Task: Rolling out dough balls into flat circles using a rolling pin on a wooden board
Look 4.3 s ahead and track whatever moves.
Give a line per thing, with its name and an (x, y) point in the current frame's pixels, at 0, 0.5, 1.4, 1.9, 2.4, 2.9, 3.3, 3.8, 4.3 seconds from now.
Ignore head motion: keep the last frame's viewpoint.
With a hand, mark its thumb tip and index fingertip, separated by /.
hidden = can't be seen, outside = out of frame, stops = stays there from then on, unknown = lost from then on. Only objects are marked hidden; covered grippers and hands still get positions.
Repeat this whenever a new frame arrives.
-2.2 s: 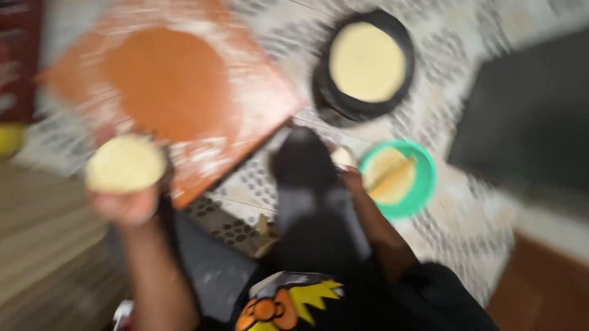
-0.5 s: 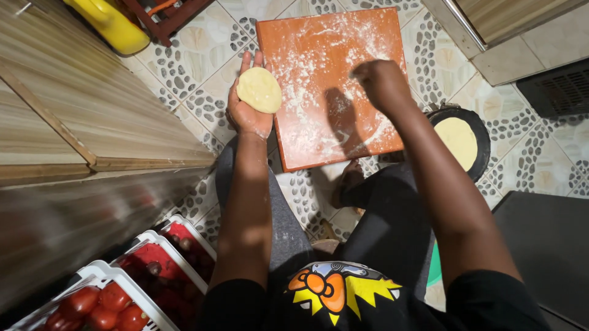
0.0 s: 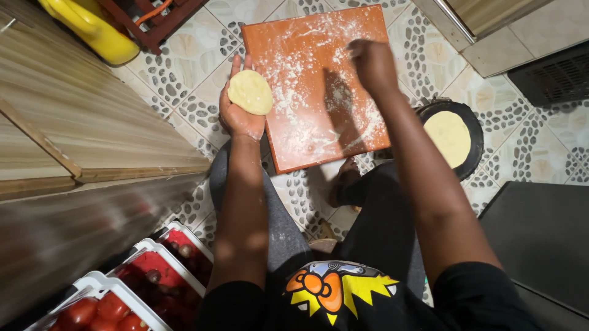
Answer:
small pale dough disc: (250, 92) (256, 93) (350, 85) (325, 80) (317, 87) (322, 82) (321, 85) (318, 88) (324, 82)
left hand: (227, 82)/(235, 58) (235, 83)/(245, 61) (267, 82)/(287, 75) (265, 82)/(285, 79) (263, 82)/(284, 81) (260, 83)/(280, 81) (264, 81)/(280, 80) (315, 91)/(306, 64) (322, 82)/(321, 71)
right hand: (361, 55)/(347, 51) (335, 98)/(337, 90) (345, 95)/(353, 83) (304, 93)/(320, 66) (297, 73)/(301, 59) (310, 54)/(322, 36) (323, 65)/(326, 51) (330, 88)/(333, 76) (337, 87)/(333, 75)

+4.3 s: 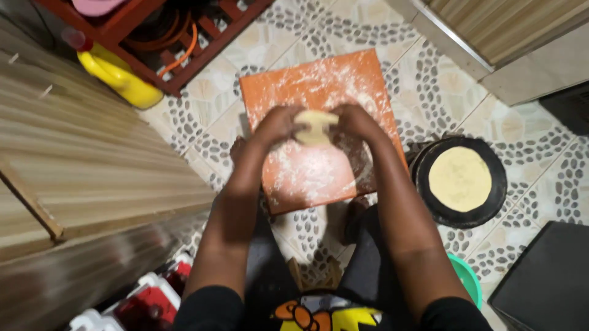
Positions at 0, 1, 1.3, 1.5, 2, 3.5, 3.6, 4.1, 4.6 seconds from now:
small pale dough disc: (315, 127) (320, 146) (312, 145) (315, 146) (308, 149) (317, 128) (320, 103) (318, 133) (312, 139)
left hand: (309, 129)/(310, 117) (280, 146)/(297, 142) (255, 139)/(264, 131) (260, 130)/(267, 122) (266, 130)/(273, 121) (307, 123)/(312, 114) (303, 104)/(310, 99) (295, 147)/(298, 139) (277, 135)/(246, 129)
right hand: (329, 130)/(326, 118) (327, 147)/(328, 143) (292, 143)/(296, 119) (287, 148)/(294, 119) (288, 163)/(288, 134) (340, 140)/(335, 131) (342, 121)/(339, 110) (327, 155)/(327, 149) (289, 158)/(301, 132)

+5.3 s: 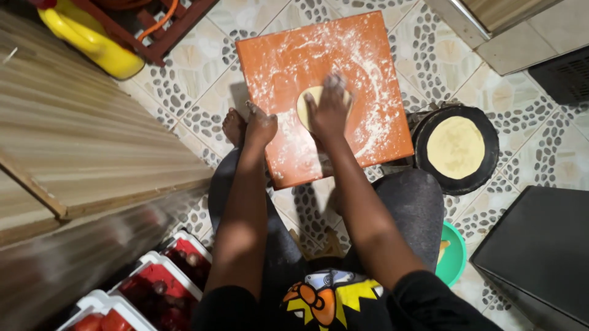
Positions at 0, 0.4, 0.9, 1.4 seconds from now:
right hand: (304, 98)/(325, 77) (293, 126)/(302, 101) (303, 105)/(313, 82) (293, 131)/(299, 101)

